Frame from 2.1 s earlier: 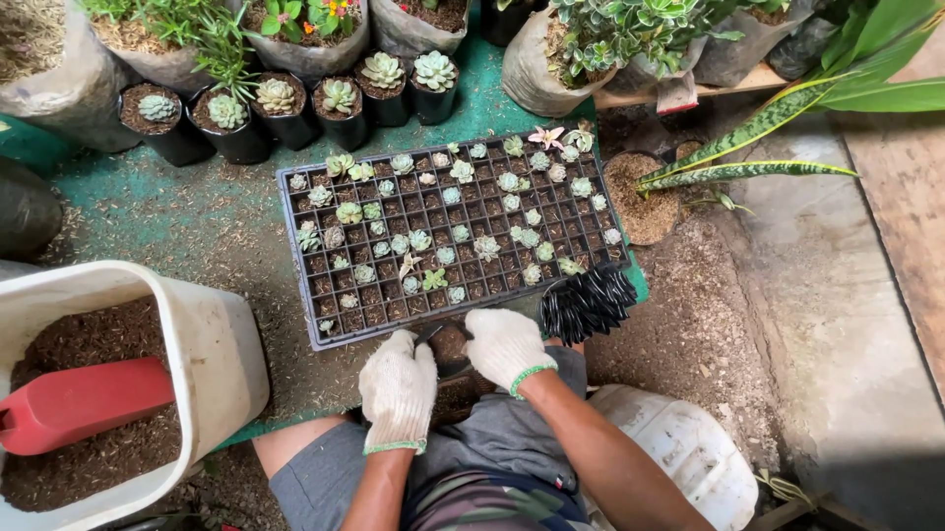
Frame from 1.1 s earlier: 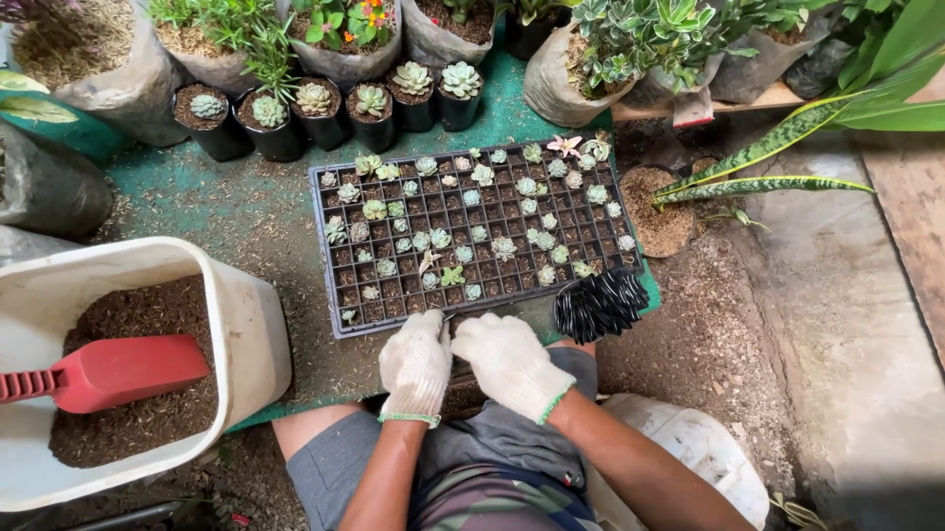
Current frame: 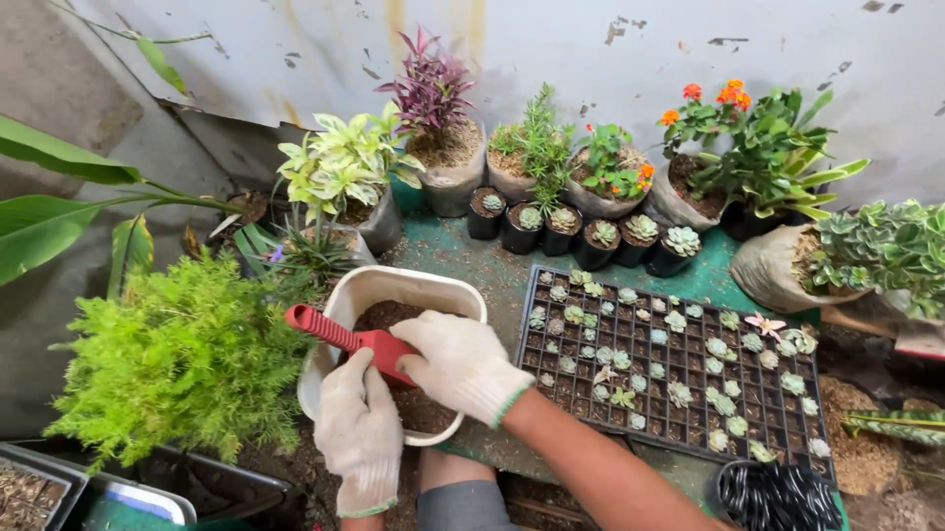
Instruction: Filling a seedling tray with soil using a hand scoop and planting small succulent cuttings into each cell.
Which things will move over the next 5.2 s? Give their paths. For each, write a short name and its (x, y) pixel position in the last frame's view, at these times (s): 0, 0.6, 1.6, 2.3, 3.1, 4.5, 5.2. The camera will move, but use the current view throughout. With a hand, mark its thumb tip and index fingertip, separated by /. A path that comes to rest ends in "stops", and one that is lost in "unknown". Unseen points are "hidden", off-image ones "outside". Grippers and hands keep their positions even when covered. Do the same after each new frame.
red plastic hand scoop: (375, 348) (432, 339) (388, 360) (388, 366) (443, 342) (667, 494) (687, 456)
small black plastic planting bag: (600, 457) (562, 448) hidden hidden hidden (631, 483) (626, 469)
left hand: (373, 377)/(363, 354) (376, 387)/(377, 344) (337, 367)/(321, 337) (359, 363)/(339, 330) (378, 362)/(354, 328) (597, 485)/(610, 468) (604, 465)/(614, 427)
right hand: (407, 363)/(400, 334) (421, 358)/(416, 328) (419, 364)/(431, 366) (413, 389)/(433, 389) (479, 388)/(484, 368) outside/(746, 521) (758, 507)/(780, 487)

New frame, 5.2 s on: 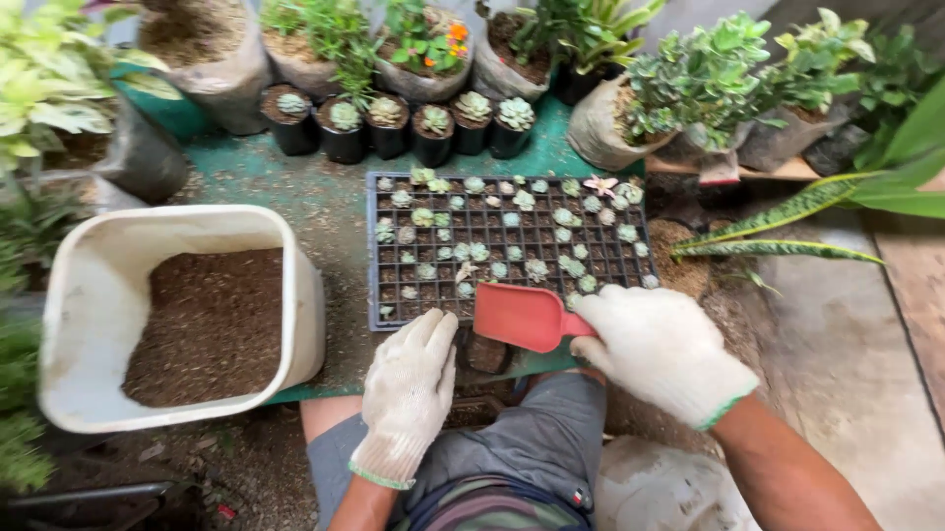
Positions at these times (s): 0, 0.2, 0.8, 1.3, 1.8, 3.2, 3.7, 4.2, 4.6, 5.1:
red plastic hand scoop: (537, 319) (434, 271) (176, 260) (269, 248) (292, 248) (203, 273) (353, 271) (550, 346) (541, 341) (534, 331)
left hand: (447, 354)/(449, 314) (256, 335)/(242, 300) (97, 319)/(78, 291) (96, 320)/(72, 297) (105, 325)/(87, 297) (166, 289)/(77, 268) (296, 262)/(234, 234) (469, 350)/(448, 323) (464, 339)/(459, 321) (464, 331)/(461, 318)
right hand: (581, 344)/(597, 321) (497, 306)/(480, 264) (218, 267)/(218, 256) (233, 288)/(230, 294) (235, 310)/(250, 306) (231, 247)/(232, 248) (397, 310)/(375, 233) (605, 372)/(571, 319) (587, 347)/(552, 311) (561, 328)/(560, 317)

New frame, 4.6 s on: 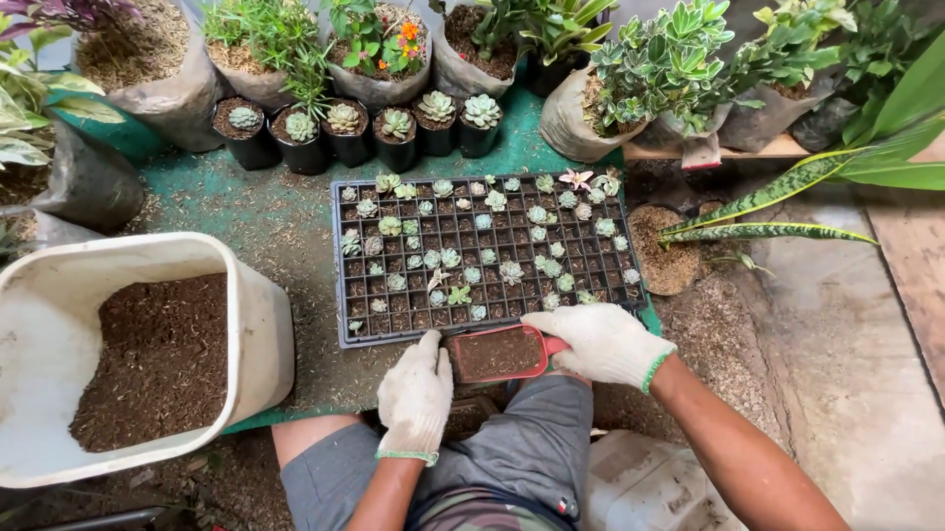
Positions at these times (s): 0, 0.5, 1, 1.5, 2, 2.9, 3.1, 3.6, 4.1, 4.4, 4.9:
red plastic hand scoop: (517, 353) (509, 344) (498, 346) (530, 329) (519, 326) (155, 298) (181, 347) (198, 368) (228, 308) (235, 304) (505, 331)
left hand: (440, 355)/(434, 336) (439, 346)/(437, 332) (440, 339)/(439, 330) (464, 354)/(427, 318) (462, 350)/(426, 311) (44, 385)/(25, 361) (44, 384)/(20, 356) (94, 372)/(61, 360) (19, 388)/outside (72, 370)/(53, 347) (368, 379)/(362, 340)
right hand: (564, 356)/(527, 320) (535, 338)/(534, 328) (537, 352)/(531, 339) (570, 333)/(550, 306) (564, 338)/(535, 284) (168, 305)/(184, 308) (164, 345)/(190, 341) (195, 351)/(208, 349) (251, 333)/(263, 315) (266, 332)/(260, 308) (539, 356)/(546, 337)

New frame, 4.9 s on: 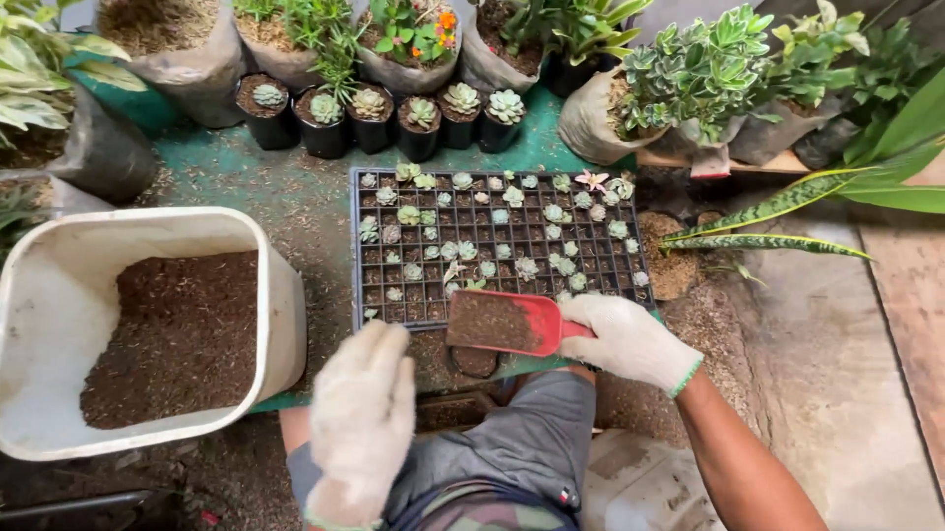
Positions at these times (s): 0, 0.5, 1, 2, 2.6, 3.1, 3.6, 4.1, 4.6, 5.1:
red plastic hand scoop: (524, 324) (540, 348) (530, 350) (221, 322) (214, 277) stops
small black plastic planting bag: (472, 360) (483, 356) (486, 358) hidden (480, 343) (481, 353) stops
left hand: (404, 365)/(400, 325) (465, 362)/(461, 336) (468, 361)/(464, 326) (443, 360)/(437, 341) (467, 353)/(451, 324) (460, 332)/(461, 315) (460, 329)/(459, 315) (464, 344)/(461, 336) (473, 332)/(475, 328) (461, 337)/(459, 327)
right hand: (565, 350)/(571, 332) (585, 366)/(588, 358) (581, 357)/(584, 356) (260, 325)/(264, 297) (485, 359)/(500, 319) (473, 332)/(478, 323) (477, 337)/(489, 310) (505, 329)/(503, 329) (481, 332)/(489, 329) (505, 337)/(506, 332)

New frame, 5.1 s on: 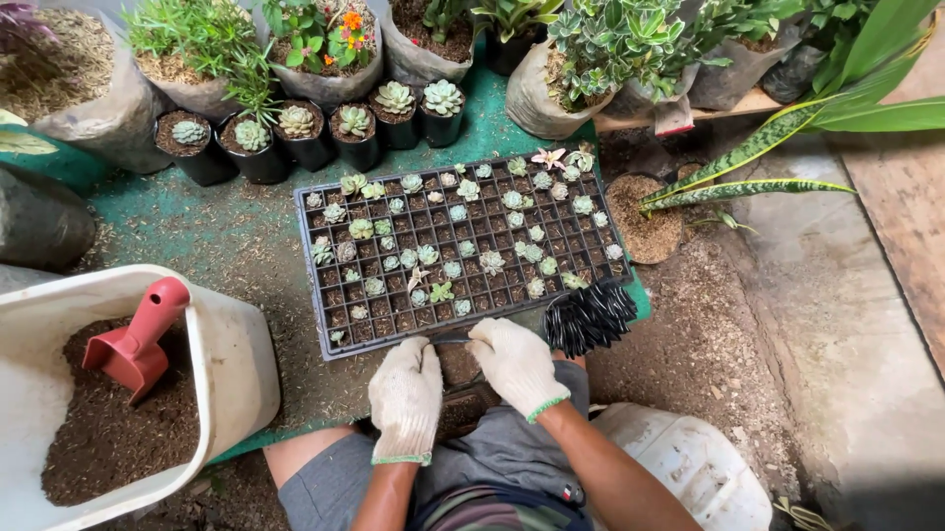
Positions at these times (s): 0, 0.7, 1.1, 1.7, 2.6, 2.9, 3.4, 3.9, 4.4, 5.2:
left hand: (427, 353)/(425, 343) (439, 342)/(436, 335) (432, 345)/(428, 341) (446, 339)/(444, 337) (444, 338)/(447, 335) (438, 341)/(436, 330) (445, 336)/(443, 333) (438, 338)/(436, 327) (452, 335)/(452, 331) (446, 335)/(451, 333)
right hand: (473, 346)/(475, 339) (456, 346)/(468, 343) (470, 330)/(470, 329) (461, 340)/(469, 339) (458, 339)/(465, 329) (474, 360)/(485, 340) (458, 339)/(471, 342) (456, 356)/(479, 330) (466, 341)/(473, 334) (472, 357)/(473, 331)

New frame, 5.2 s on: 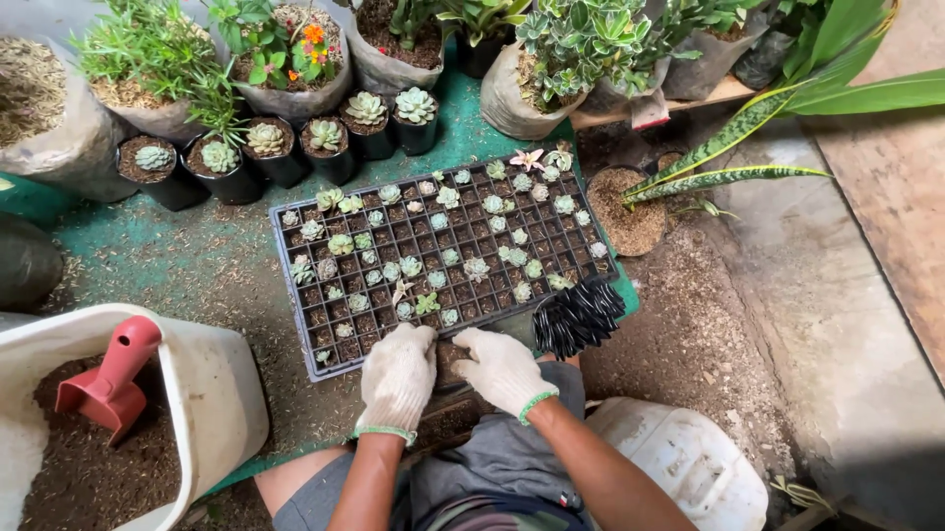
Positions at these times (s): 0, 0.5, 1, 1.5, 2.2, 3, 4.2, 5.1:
right hand: (457, 364)/(457, 337) (442, 346)/(454, 338) (460, 358)/(458, 341) (439, 344)/(442, 333) stops

